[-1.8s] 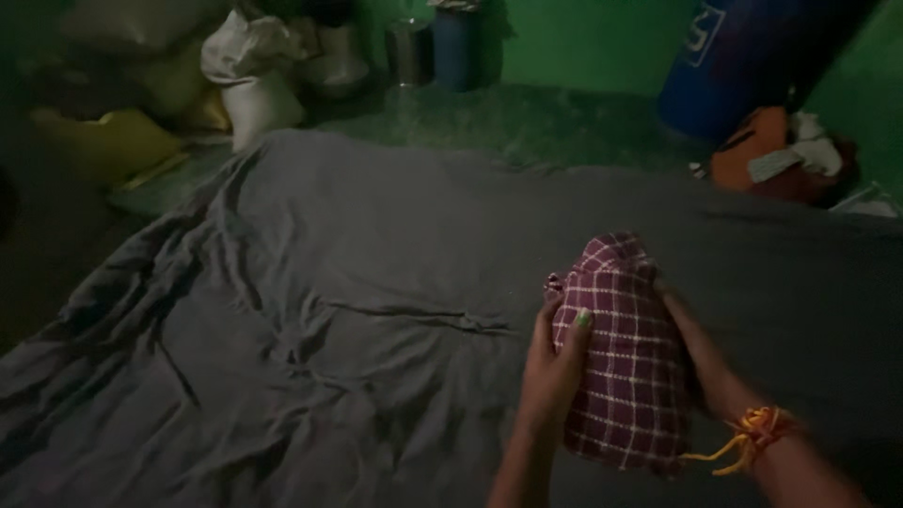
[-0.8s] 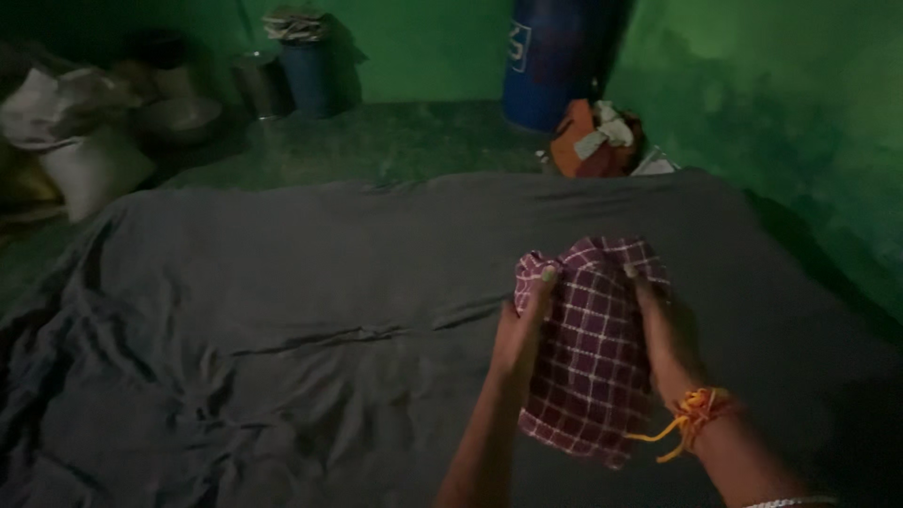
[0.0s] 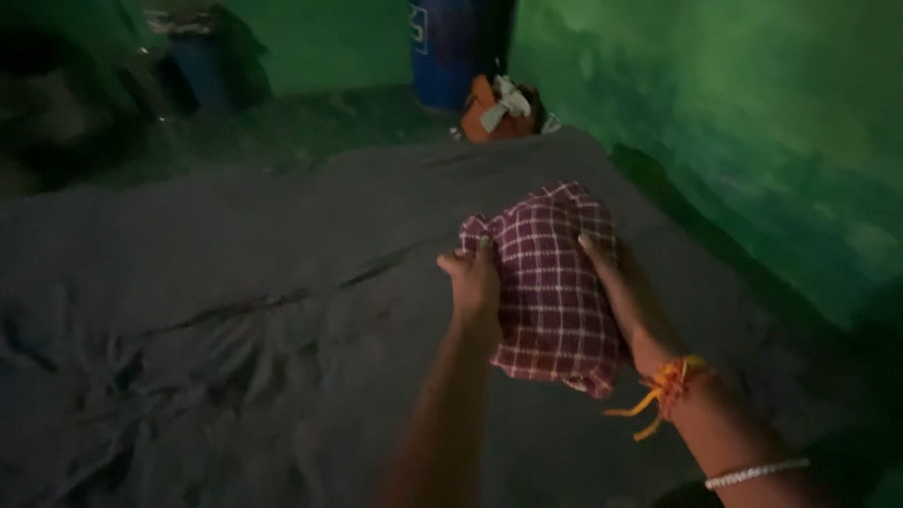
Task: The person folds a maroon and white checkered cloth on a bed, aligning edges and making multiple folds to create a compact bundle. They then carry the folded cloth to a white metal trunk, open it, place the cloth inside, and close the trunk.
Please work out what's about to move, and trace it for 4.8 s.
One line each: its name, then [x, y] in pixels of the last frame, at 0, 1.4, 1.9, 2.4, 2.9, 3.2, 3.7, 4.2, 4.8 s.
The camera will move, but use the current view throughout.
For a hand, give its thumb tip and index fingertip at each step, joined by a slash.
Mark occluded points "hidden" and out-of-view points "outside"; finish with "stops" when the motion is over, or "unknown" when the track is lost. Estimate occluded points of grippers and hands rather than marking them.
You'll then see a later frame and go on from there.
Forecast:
maroon and white checkered cloth: [550, 289] [702, 378] [874, 453] outside outside outside hidden hidden hidden
left hand: [488, 239]/[469, 253] [668, 309]/[626, 328] [886, 384]/[781, 355] outside outside outside unknown
right hand: [586, 239]/[609, 241] [794, 341]/[785, 333] outside outside outside unknown

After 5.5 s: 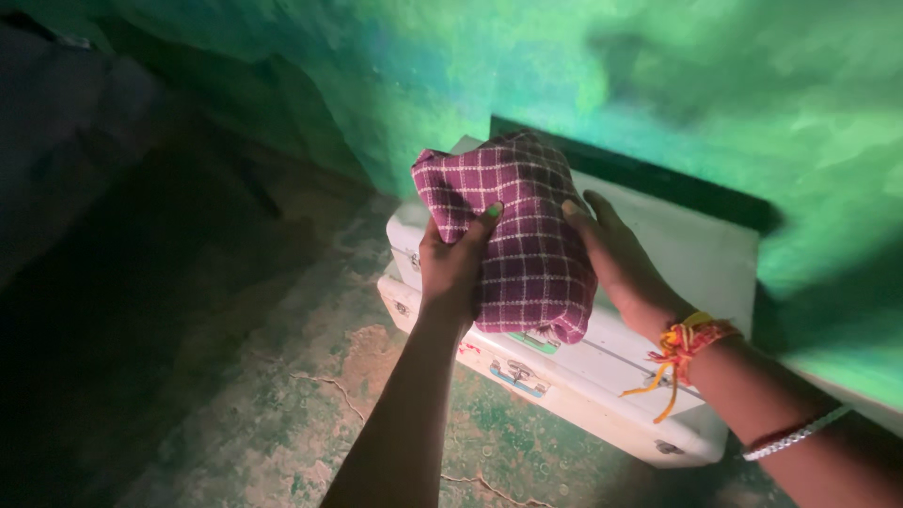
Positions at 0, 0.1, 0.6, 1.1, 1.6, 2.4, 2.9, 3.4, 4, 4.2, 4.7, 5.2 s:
maroon and white checkered cloth: [516, 234] [510, 245] [495, 270] [496, 257] [517, 242] [576, 182] [615, 243] [651, 233] [667, 283] [680, 290] [666, 285] [663, 282]
white metal trunk lid: [600, 261] [600, 261] [599, 251] [608, 241] [635, 239] [680, 185] [672, 162] [642, 137] stops
left hand: [494, 210]/[482, 202] [489, 220]/[479, 214] [481, 256]/[472, 248] [487, 247]/[478, 245] [509, 242]/[503, 230] [534, 190]/[530, 178] [599, 242]/[586, 228] [645, 235]/[632, 221] [656, 289]/[625, 268] [667, 297]/[641, 271] [642, 305]/[614, 263] [637, 315]/[637, 285]
right hand: [574, 208]/[586, 193] [573, 226]/[579, 205] [570, 318]/[567, 242] [575, 342]/[569, 257] [580, 317]/[577, 266] [688, 205]/[687, 143] [692, 206]/[720, 126] [681, 220]/[724, 183] [685, 289]/[717, 251] [690, 300]/[740, 262] [661, 318]/[674, 298] [658, 343]/[679, 300]

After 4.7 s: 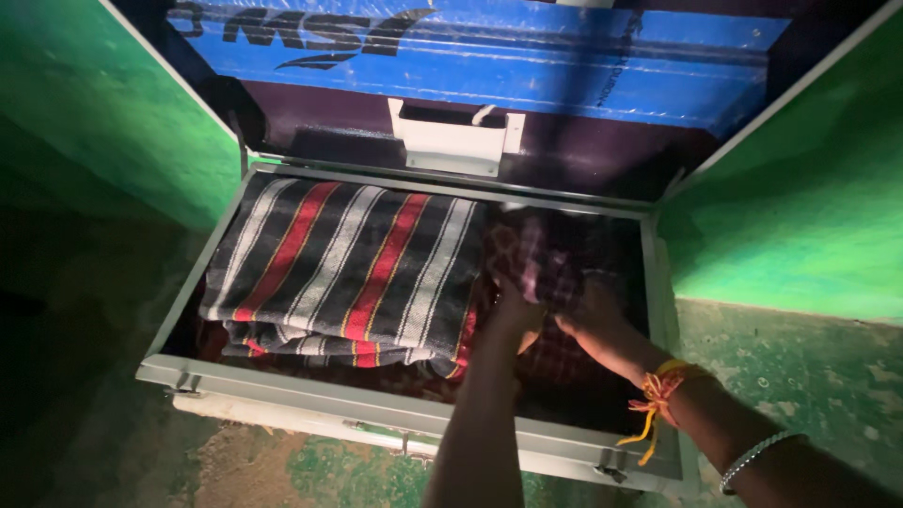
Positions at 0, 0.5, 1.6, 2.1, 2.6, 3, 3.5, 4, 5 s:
maroon and white checkered cloth: [557, 289] [551, 281] [588, 312] [701, 371] [701, 371] [701, 371] hidden hidden hidden
white metal trunk lid: [466, 63] [466, 63] [466, 63] [466, 63] [485, 123] [479, 156] [419, 253] stops
left hand: [532, 303]/[485, 257] [529, 320]/[519, 280] [537, 282]/[538, 237] [555, 192]/[564, 124] [521, 124]/[541, 5] [576, 87]/[530, 79] [413, 109]/[362, 4] [287, 150]/[203, 15] outside
right hand: [557, 315]/[564, 284] [560, 339]/[568, 279] [578, 280]/[577, 233] [658, 229]/[670, 149] [623, 135]/outside [627, 49]/[648, 10] [553, 88]/outside [419, 95]/outside [79, 159]/outside

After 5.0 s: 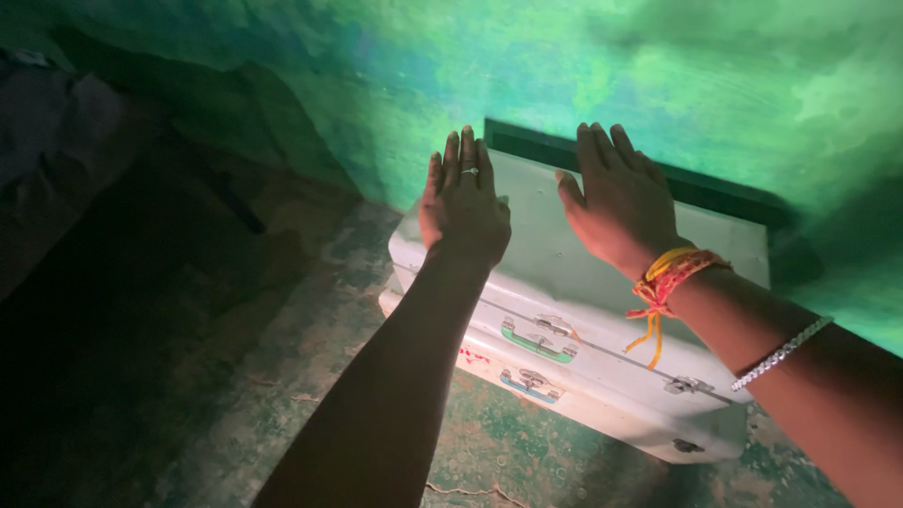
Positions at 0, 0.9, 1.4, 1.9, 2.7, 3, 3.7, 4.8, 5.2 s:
left hand: [500, 200]/[476, 139] [400, 181]/[361, 115] [339, 117]/[285, 38] outside outside outside unknown
right hand: [564, 182]/[587, 130] [465, 161]/[481, 98] [407, 95]/[424, 24] outside outside outside unknown

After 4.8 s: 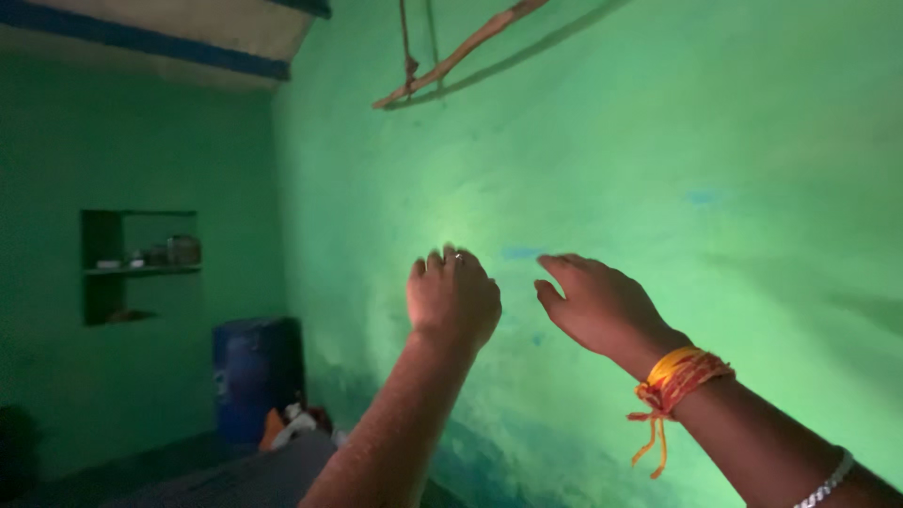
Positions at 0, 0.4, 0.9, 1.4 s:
left hand: [482, 283]/[461, 257] [405, 336]/[402, 348] [323, 402]/[313, 347] [244, 475]/[223, 413]
right hand: [541, 285]/[546, 265] [492, 343]/[490, 340] [425, 401]/[419, 356] [371, 472]/[368, 417]

